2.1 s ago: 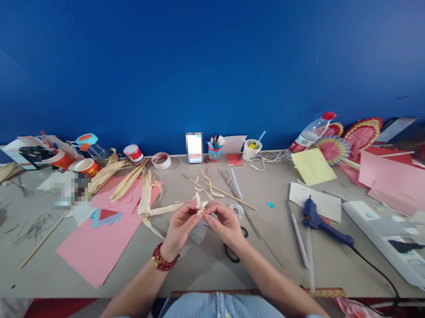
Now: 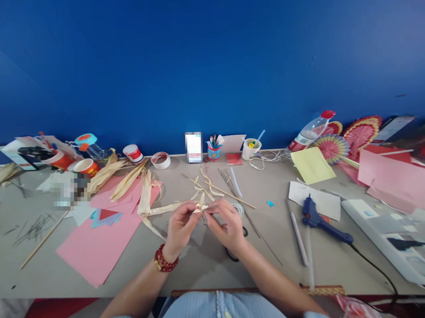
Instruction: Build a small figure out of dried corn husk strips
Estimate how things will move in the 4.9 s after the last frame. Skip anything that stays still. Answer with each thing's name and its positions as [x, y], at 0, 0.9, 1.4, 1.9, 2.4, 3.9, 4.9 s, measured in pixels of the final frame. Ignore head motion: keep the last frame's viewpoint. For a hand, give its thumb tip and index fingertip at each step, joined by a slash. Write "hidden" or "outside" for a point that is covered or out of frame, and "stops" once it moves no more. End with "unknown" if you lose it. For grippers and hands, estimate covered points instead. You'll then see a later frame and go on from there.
small corn husk figure: [200, 208] [190, 203] [193, 204] [196, 204] [198, 207] [200, 209] [200, 210]
right hand: [209, 213]/[207, 217] [235, 192]/[236, 195] [255, 195]/[253, 189] [212, 214]/[207, 212] [203, 216]/[203, 218] stops

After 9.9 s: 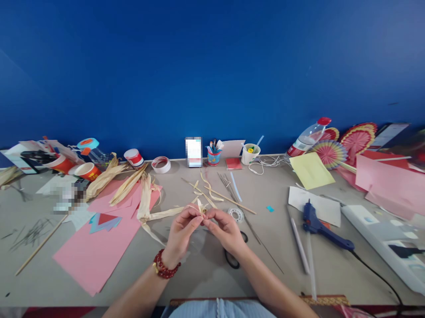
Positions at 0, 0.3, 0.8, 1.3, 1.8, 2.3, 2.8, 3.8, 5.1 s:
small corn husk figure: [201, 211] [201, 211] [194, 206] [184, 201] [194, 207] [196, 209] [196, 211] [192, 205] [197, 210]
left hand: [199, 217]/[199, 219] [200, 217]/[200, 218] [195, 214]/[194, 216] [183, 207]/[184, 208] [194, 213]/[194, 215] [197, 214]/[197, 217] [200, 217]/[201, 221] [192, 210]/[192, 212] [198, 214]/[199, 220]
right hand: [205, 221]/[205, 223] [206, 220]/[205, 224] [215, 211]/[211, 210] [223, 210]/[218, 209] [206, 217]/[202, 215] [204, 217]/[203, 220] [203, 219]/[205, 225] [201, 226]/[197, 219] [203, 221]/[205, 224]

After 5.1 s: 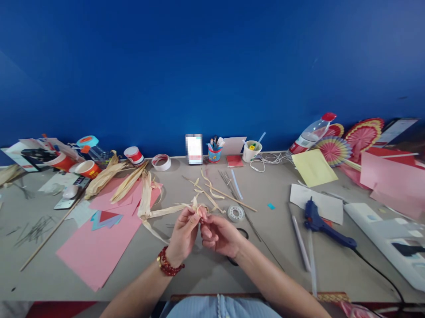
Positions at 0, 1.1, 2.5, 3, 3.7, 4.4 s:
left hand: [198, 213]/[199, 218] [201, 215]/[200, 221] [199, 212]/[201, 216] [199, 213]/[198, 218] [197, 211]/[194, 214] [194, 210]/[192, 211]
right hand: [204, 219]/[205, 222] [202, 223]/[204, 232] [204, 218]/[206, 224] [204, 222]/[205, 229] [204, 219]/[204, 225] [210, 221]/[210, 231]

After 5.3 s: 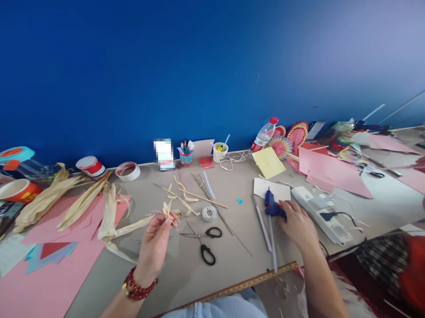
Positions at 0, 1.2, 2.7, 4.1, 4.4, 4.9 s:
blue hot glue gun: [274, 208] hidden [199, 249] [201, 255] [221, 247] [276, 203]

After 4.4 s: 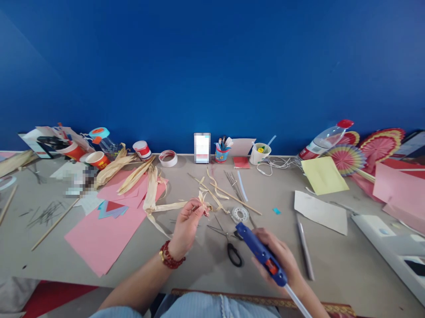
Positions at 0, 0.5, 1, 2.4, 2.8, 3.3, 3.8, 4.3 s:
blue hot glue gun: [260, 252] [330, 226] [326, 232] stops
thin wooden stick: [238, 201] [238, 201] [238, 201] [232, 196] [238, 194] [240, 219] stops
right hand: [256, 255]/[256, 243] [333, 236]/[334, 228] [342, 238]/[336, 230] [235, 196]/[234, 198] [242, 199]/[233, 192] [250, 223]/[235, 217] [248, 223]/[234, 218] [251, 225]/[236, 222]

